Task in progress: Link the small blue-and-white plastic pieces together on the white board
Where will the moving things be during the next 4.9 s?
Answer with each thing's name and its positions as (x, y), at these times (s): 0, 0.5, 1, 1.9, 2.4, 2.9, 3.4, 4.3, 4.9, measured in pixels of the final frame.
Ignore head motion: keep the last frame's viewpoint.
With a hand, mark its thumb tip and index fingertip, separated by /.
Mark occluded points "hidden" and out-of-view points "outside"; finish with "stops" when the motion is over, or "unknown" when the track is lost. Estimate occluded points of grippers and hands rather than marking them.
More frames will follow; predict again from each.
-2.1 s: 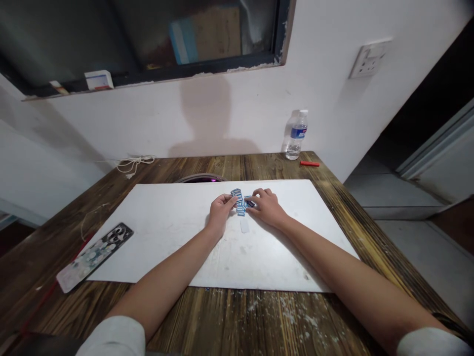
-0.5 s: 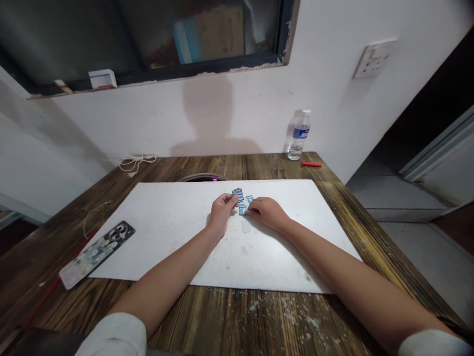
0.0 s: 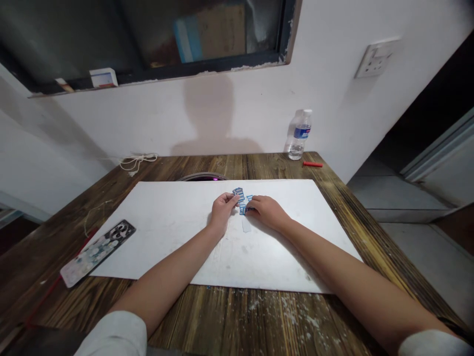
bunch of blue-and-white plastic pieces: (238, 194) (240, 195) (248, 201) (239, 194) (246, 197) (245, 197) (244, 199) (238, 194) (238, 195)
small blue-and-white plastic piece: (247, 209) (251, 199) (250, 200) hidden hidden hidden hidden hidden hidden
left hand: (241, 196)/(235, 199) (243, 197)/(238, 200) (250, 203)/(245, 205) (243, 196)/(237, 199) (247, 200)/(242, 203) (247, 200)/(244, 203) (246, 199)/(243, 200) (240, 194)/(237, 197) (240, 195)/(237, 198)
right hand: (248, 211)/(247, 210) (250, 198)/(252, 200) (249, 199)/(255, 205) (252, 199)/(255, 201) (252, 200)/(251, 203) (249, 204)/(247, 203) (249, 202)/(244, 192) (243, 225)/(244, 222) (247, 207)/(244, 204)

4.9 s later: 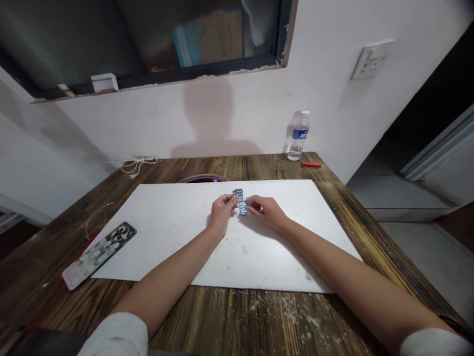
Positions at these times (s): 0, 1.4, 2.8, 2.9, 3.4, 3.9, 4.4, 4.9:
bunch of blue-and-white plastic pieces: (238, 196) (241, 197) (246, 199) (246, 199) (245, 201) (237, 194) (237, 195) (247, 200)
left hand: (239, 196)/(237, 199) (243, 198)/(240, 200) (247, 201)/(243, 203) (248, 202)/(243, 203) (246, 202)/(243, 203) (239, 195)/(235, 197) (240, 196)/(236, 198) (249, 202)/(244, 204)
right hand: (247, 208)/(244, 205) (251, 199)/(254, 199) (248, 205)/(254, 198) (249, 205)/(256, 197) (247, 209)/(252, 199) (251, 201)/(254, 201) (250, 204)/(254, 205) (251, 200)/(253, 194)

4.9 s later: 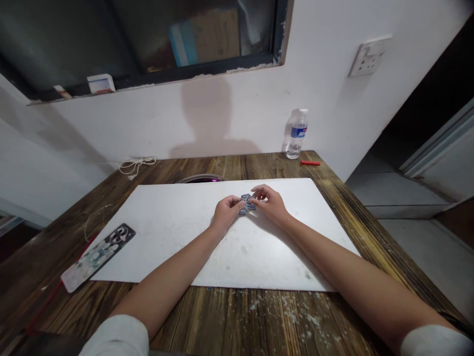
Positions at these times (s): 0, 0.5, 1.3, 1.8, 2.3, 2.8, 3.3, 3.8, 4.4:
bunch of blue-and-white plastic pieces: (246, 200) (242, 197) (239, 196) (245, 197) (242, 197) (236, 194) stops
left hand: (248, 202)/(243, 203) (243, 198)/(238, 200) (241, 197)/(236, 200) (246, 199)/(241, 202) (243, 198)/(240, 200) (238, 194)/(234, 198) (239, 194)/(235, 198) (244, 199)/(239, 203) (240, 196)/(236, 201)
right hand: (250, 199)/(251, 193) (251, 199)/(249, 195) (253, 196)/(252, 200) (249, 202)/(248, 203) (245, 207)/(246, 206) (247, 216)/(250, 205) (256, 209)/(258, 212) (250, 202)/(247, 204) (246, 208)/(240, 202)

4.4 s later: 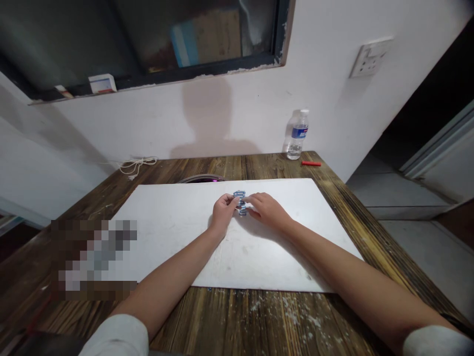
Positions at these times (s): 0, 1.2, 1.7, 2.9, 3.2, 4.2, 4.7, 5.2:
small blue-and-white plastic piece: hidden hidden (244, 210) (250, 199) (249, 201) hidden hidden hidden
right hand: (247, 208)/(241, 203) (255, 197)/(252, 199) (250, 203)/(245, 204) (254, 197)/(251, 200) (254, 199)/(251, 201) (248, 213)/(241, 204) (252, 205)/(248, 206) (253, 199)/(251, 201)

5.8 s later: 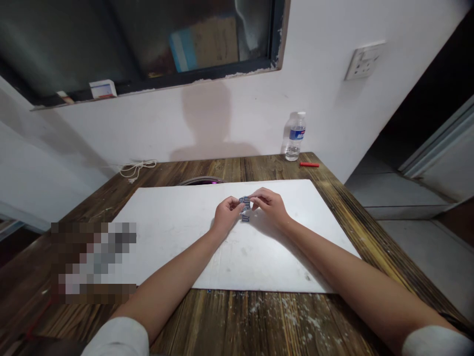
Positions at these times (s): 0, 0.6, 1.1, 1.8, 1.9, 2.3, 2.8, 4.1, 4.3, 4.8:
bunch of blue-and-white plastic pieces: (244, 202) (235, 197) (235, 197) (238, 198) (239, 199) (246, 202) (236, 198) stops
small blue-and-white plastic piece: hidden hidden (246, 212) (249, 203) (248, 203) (249, 202) hidden hidden hidden hidden
left hand: (246, 204)/(240, 206) (238, 197)/(233, 200) (238, 197)/(232, 201) (239, 199)/(235, 201) (241, 201)/(237, 203) (249, 206)/(243, 209) (237, 198)/(232, 201) stops
right hand: (250, 199)/(250, 200) (247, 219)/(247, 212) (249, 210)/(251, 214) (249, 201)/(249, 205) (249, 201)/(250, 204) (249, 202)/(254, 201) (246, 217)/(247, 209) (248, 213)/(239, 210) (248, 213)/(242, 212) (249, 206)/(247, 208)

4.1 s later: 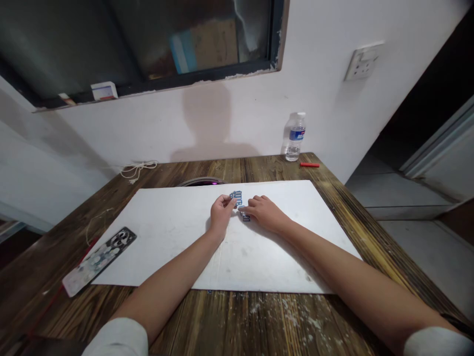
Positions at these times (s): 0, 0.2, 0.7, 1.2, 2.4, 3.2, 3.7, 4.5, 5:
bunch of blue-and-white plastic pieces: (236, 198) (236, 198) (235, 198) (238, 198) (233, 197) (235, 198) (245, 202) (237, 197) (236, 198)
small blue-and-white plastic piece: (242, 210) (243, 210) (247, 209) (245, 199) hidden hidden hidden hidden hidden
small blue-and-white plastic piece: hidden hidden (246, 216) (246, 216) (246, 214) (248, 201) (249, 201) hidden hidden
left hand: (237, 198)/(233, 201) (237, 198)/(233, 200) (237, 198)/(232, 201) (239, 199)/(234, 202) (234, 196)/(230, 200) (237, 197)/(233, 201) (246, 204)/(241, 207) (239, 198)/(233, 201) (239, 198)/(233, 201)
right hand: (248, 214)/(240, 211) (248, 214)/(242, 212) (249, 206)/(247, 209) (248, 205)/(244, 205) (248, 213)/(240, 210) (252, 200)/(250, 204) (248, 200)/(255, 207) (245, 217)/(246, 208) (246, 217)/(250, 212)

